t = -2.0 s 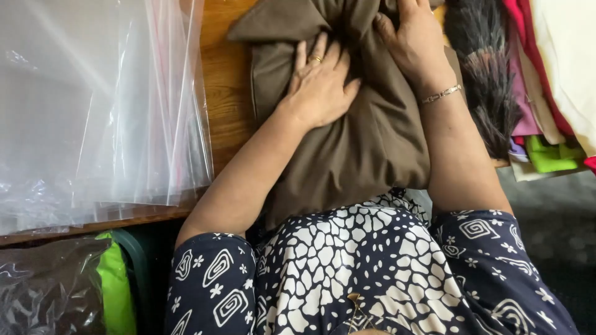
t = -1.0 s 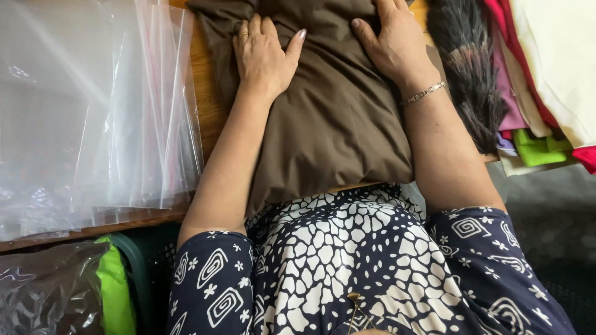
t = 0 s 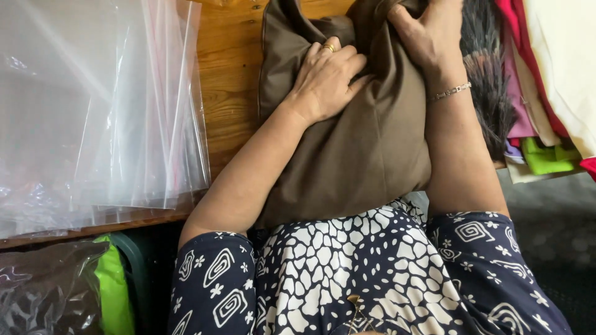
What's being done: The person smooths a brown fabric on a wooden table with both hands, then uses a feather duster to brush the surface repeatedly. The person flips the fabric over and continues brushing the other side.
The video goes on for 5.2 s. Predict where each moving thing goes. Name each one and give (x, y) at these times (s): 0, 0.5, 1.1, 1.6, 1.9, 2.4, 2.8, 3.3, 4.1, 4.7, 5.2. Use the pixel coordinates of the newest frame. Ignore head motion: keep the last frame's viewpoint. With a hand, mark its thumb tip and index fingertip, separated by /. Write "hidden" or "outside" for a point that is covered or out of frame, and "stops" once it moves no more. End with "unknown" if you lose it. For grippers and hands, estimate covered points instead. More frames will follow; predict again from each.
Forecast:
brown fabric cushion: (346, 114) (339, 110) (341, 111) (334, 103) (333, 101) (334, 99) (333, 98) (333, 97) (335, 97) (339, 104) (338, 104)
left hand: (370, 75)/(357, 69) (360, 65)/(336, 55) (356, 58)/(324, 62) (332, 34)/(303, 36) (332, 32)/(300, 13) (331, 32)/(302, 14) (332, 29)/(301, 20) (332, 26)/(299, 16) (323, 40)/(309, 34) (351, 58)/(332, 52) (348, 53)/(330, 45)
right hand: (395, 10)/outside (377, 30)/(384, 4) (376, 26)/outside (372, 27)/outside (373, 26)/outside (374, 27)/(388, 1) (375, 26)/outside (375, 26)/outside (374, 26)/outside (368, 34)/outside (369, 32)/outside

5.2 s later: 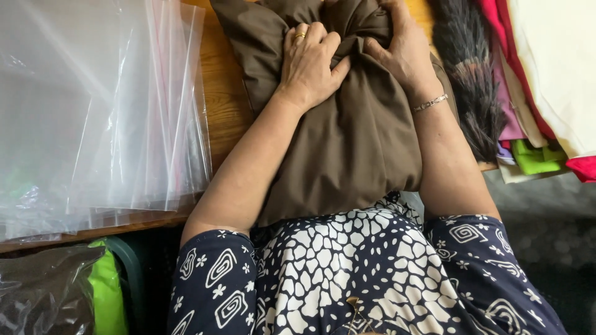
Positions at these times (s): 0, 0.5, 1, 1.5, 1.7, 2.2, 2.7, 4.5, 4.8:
left hand: (350, 60)/(332, 52) (329, 60)/(331, 48) (340, 51)/(337, 47) (336, 59)/(338, 50) (335, 58)/(335, 50) (329, 60)/(330, 57) (331, 58)/(333, 50) (347, 46)/(336, 30) (337, 50)/(315, 16)
right hand: (370, 41)/(381, 4) (371, 39)/(380, 5) (375, 38)/(383, 13) (375, 39)/(383, 15) (374, 39)/(382, 14) (372, 40)/(382, 16) (372, 40)/(382, 20) outside/(441, 1) (374, 32)/(383, 14)

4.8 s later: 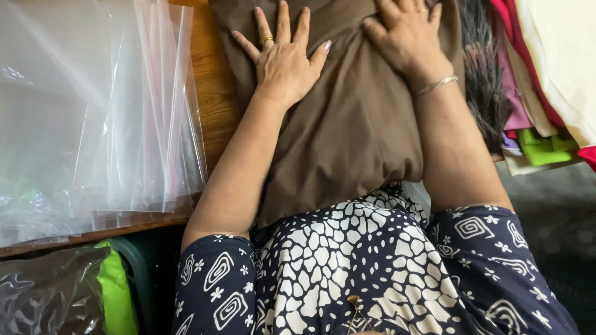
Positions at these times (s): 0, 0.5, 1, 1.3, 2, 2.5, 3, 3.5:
brown fabric cushion: (339, 95) (340, 93) (348, 99) (350, 104) (346, 107) (328, 101) (315, 90) (317, 87)
left hand: (327, 44)/(304, 10) (318, 39)/(301, 9) (316, 44)/(299, 17) (307, 37)/(296, 37) (260, 114)/(241, 110) (360, 81)/(356, 41) (358, 91)/(354, 48) (343, 81)/(335, 45)
right hand: (366, 22)/(376, 2) (337, 58)/(344, 17) (361, 73)/(384, 21) (392, 123)/(428, 76) unknown

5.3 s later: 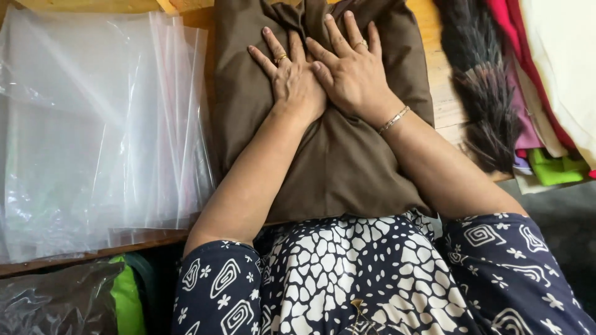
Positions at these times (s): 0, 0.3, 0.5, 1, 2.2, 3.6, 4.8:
left hand: (323, 64)/(310, 34) (325, 52)/(298, 24) (316, 56)/(292, 24) (320, 53)/(294, 27) (333, 56)/(301, 28) (325, 62)/(301, 33) (325, 60)/(303, 34)

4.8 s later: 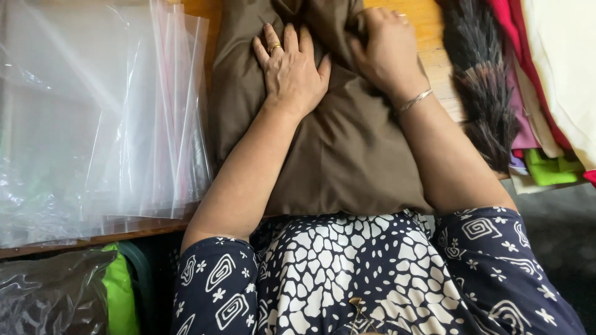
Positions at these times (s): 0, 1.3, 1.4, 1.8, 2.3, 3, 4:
left hand: (325, 57)/(304, 30) (314, 58)/(310, 25) (320, 58)/(309, 31) (320, 65)/(305, 35) (327, 59)/(304, 34) (314, 64)/(309, 33) (277, 36)/(242, 18)
right hand: (350, 40)/(367, 29) (312, 70)/(333, 52) (324, 60)/(340, 44) (335, 57)/(349, 38) (356, 37)/(371, 24) (318, 63)/(340, 50) (389, 9)/(413, 54)

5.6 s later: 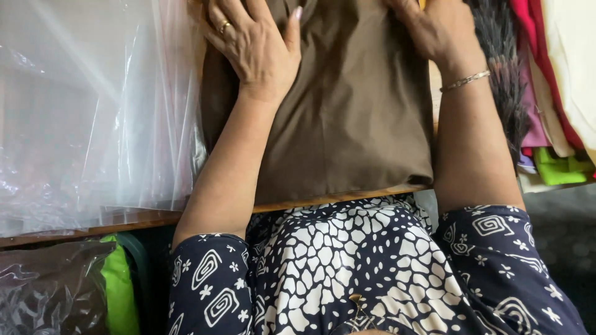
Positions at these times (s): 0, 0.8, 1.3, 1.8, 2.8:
brown fabric cushion: (324, 89) (334, 111) (338, 86) (306, 113) (324, 112)
left hand: (296, 9)/outside (341, 62)/(333, 61) (367, 137)/(352, 74) (271, 126)/(266, 79) (310, 59)/(246, 24)
right hand: outside (350, 45)/outside unknown

